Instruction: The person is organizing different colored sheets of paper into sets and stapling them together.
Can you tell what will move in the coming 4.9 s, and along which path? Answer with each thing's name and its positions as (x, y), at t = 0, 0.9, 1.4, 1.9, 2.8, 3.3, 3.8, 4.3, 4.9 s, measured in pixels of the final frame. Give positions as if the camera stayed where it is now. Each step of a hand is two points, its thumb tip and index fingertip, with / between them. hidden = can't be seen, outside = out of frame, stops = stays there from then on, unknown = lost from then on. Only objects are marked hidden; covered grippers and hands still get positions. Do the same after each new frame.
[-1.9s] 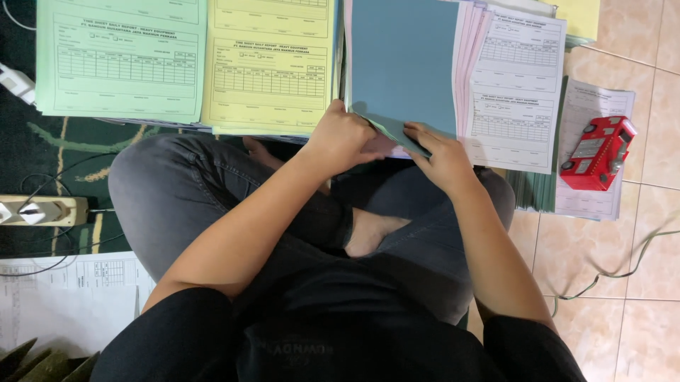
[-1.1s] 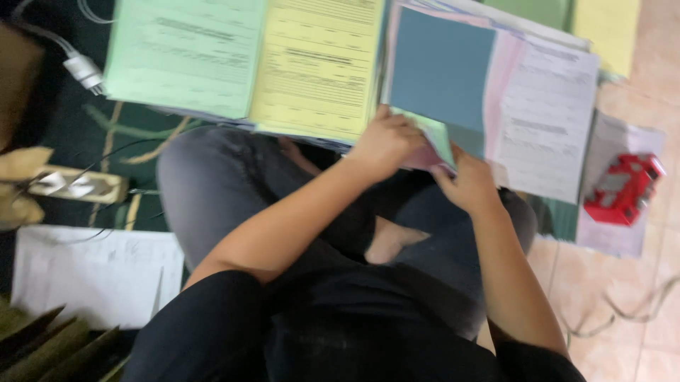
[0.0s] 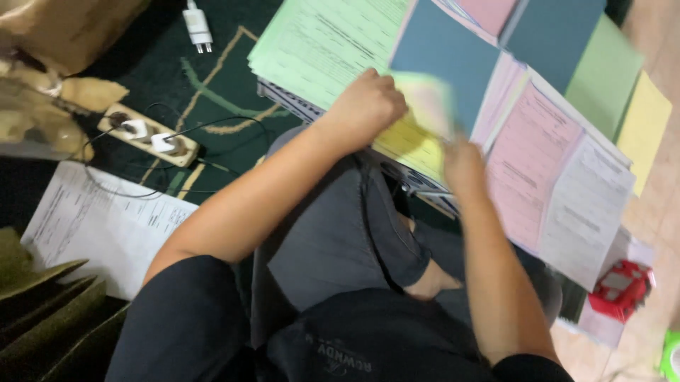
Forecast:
stack of colored sheets with blue top sheet: (448, 72) (346, 48) outside (613, 224) (546, 173) (543, 92) (458, 104) (461, 102) (485, 81)
left hand: (394, 107)/(386, 110) (353, 95)/(365, 74) (563, 267)/(555, 257) (580, 268)/(575, 267) (503, 239)/(491, 234) (392, 181)/(399, 159) (401, 167)/(395, 162) (404, 167)/(399, 160) (300, 133)/(307, 103)
right hand: (448, 141)/(461, 128) (362, 82)/(364, 84) outside (573, 283)/(578, 271) (516, 249)/(519, 230) (528, 155)/(530, 143) (441, 175)/(440, 162) (442, 177)/(444, 163) (500, 97)/(500, 76)

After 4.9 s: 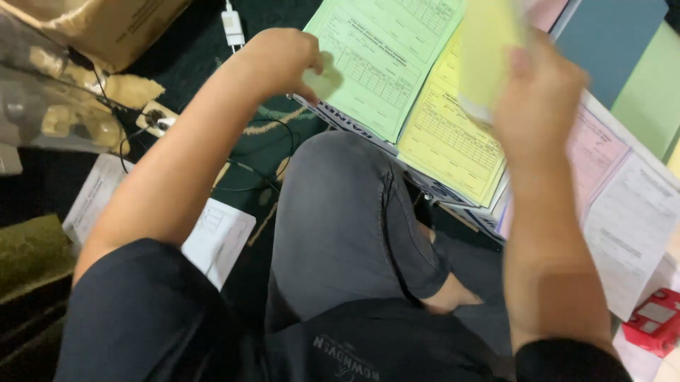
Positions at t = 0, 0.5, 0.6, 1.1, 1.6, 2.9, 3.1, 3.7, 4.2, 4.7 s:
stack of colored sheets with blue top sheet: (494, 42) (351, 48) (369, 58) outside (619, 220) (625, 226) (618, 222) (616, 219) (545, 161) (544, 158)
left hand: (307, 100)/(315, 70) (295, 89)/(300, 83) (365, 87)/(380, 73) (560, 286)/(559, 274) (547, 254)/(544, 264) (562, 291)/(560, 272) (551, 285)/(548, 269) (591, 263)/(589, 258) (463, 231)/(464, 218) (470, 223)/(465, 211)
right hand: (509, 60)/(510, 38) (326, 109)/(331, 102) (380, 90)/(380, 85) outside (596, 286)/(593, 268) (602, 294)/(601, 283) (602, 294)/(600, 283) (615, 294)/(618, 289) (544, 229)/(531, 218) (528, 234)/(521, 219)

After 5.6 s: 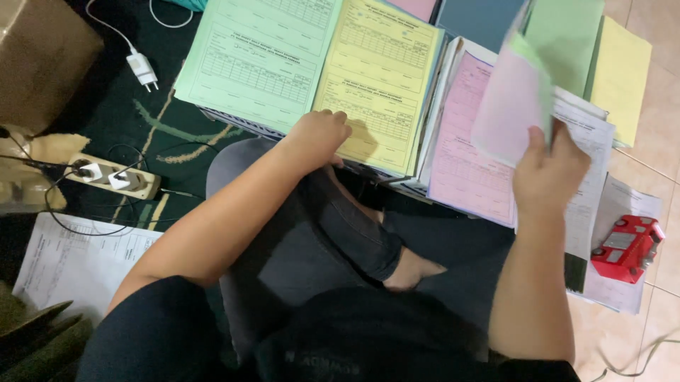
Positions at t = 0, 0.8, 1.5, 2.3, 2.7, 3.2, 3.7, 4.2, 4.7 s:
stack of colored sheets with blue top sheet: (514, 95) (373, 69) (373, 68) (372, 66) (369, 70) (415, 31) (277, 57) (325, 68) (575, 184)
left hand: (336, 159)/(337, 138) (333, 151)/(332, 137) (330, 152)/(338, 132) (329, 145)/(329, 131) (337, 133)/(334, 127) (244, 119)/(232, 91) (212, 123)/(218, 120) (315, 178)/(328, 162) (515, 253)/(513, 236)
right hand: (530, 134)/(537, 122) (376, 144)/(380, 137) (377, 146)/(389, 150) (376, 145)/(385, 151) (366, 146)/(377, 133) (444, 65)/(449, 49) (283, 123)/(275, 113) (338, 109)/(337, 108) (620, 219)/(618, 189)

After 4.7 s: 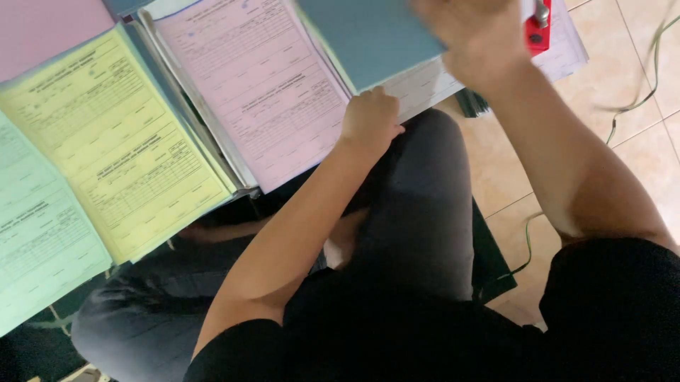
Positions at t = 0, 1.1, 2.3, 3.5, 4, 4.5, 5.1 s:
stack of colored sheets with blue top sheet: (372, 27) (259, 52) (32, 37) outside outside outside outside
left hand: (396, 127)/(383, 112) (297, 165)/(289, 166) (132, 216)/(120, 200) (12, 259)/outside outside outside outside
right hand: (445, 26)/outside (331, 113)/(319, 118) (139, 71)/(92, 56) outside (27, 235)/(27, 223) (65, 243)/(45, 222) (41, 224)/(40, 211)

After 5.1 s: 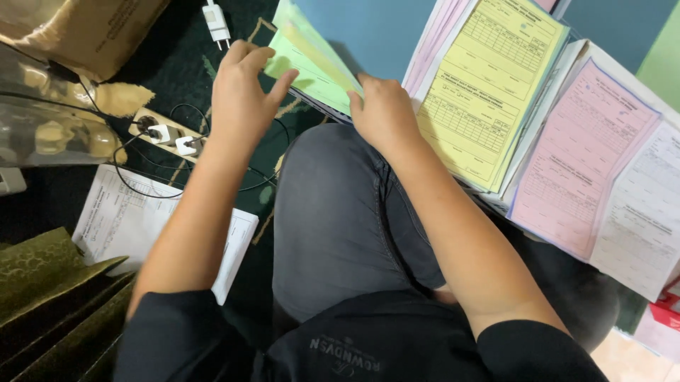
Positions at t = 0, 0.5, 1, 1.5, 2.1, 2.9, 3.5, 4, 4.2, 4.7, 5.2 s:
stack of colored sheets with blue top sheet: (372, 30) (372, 20) (372, 18) (372, 19) (372, 30) outside (652, 210) (634, 207) (632, 213) (629, 226) (633, 225)
left hand: (290, 73)/(271, 55) (289, 88)/(268, 71) (291, 86)/(268, 74) (290, 80)/(281, 80) (298, 67)/(296, 66) (618, 268)/(621, 272) (595, 272)/(573, 253) (556, 259)/(550, 268) (556, 262)/(548, 272) (548, 266)/(540, 277) (557, 265)/(555, 266)
right hand: (356, 95)/(361, 88) (359, 102)/(362, 91) (358, 104)/(361, 90) (360, 104)/(362, 91) (344, 109)/(359, 101) outside (629, 272)/(619, 268) (610, 279)/(602, 254) (606, 282)/(598, 255) (591, 288)/(602, 266) (608, 289)/(597, 264)

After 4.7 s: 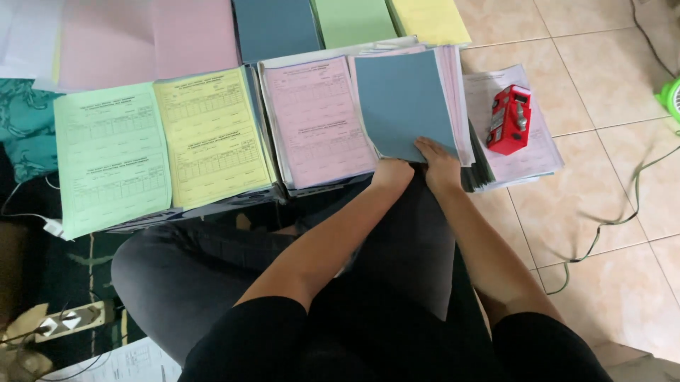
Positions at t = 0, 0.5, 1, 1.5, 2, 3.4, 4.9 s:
stack of colored sheets with blue top sheet: (406, 104) (404, 102) (403, 97) (405, 92) (407, 95) (299, 96) (185, 91)
left hand: (396, 169)/(399, 180) (389, 166)/(391, 167) (395, 156)/(389, 162) (406, 160)/(390, 157) (393, 156)/(387, 160) (306, 165)/(295, 165) (201, 170)/(193, 157)
right hand: (425, 160)/(416, 142) (436, 152)/(418, 142) (429, 143)/(433, 140) (429, 141)/(435, 141) (432, 142)/(437, 144) (345, 141)/(334, 138) (228, 145)/(227, 138)

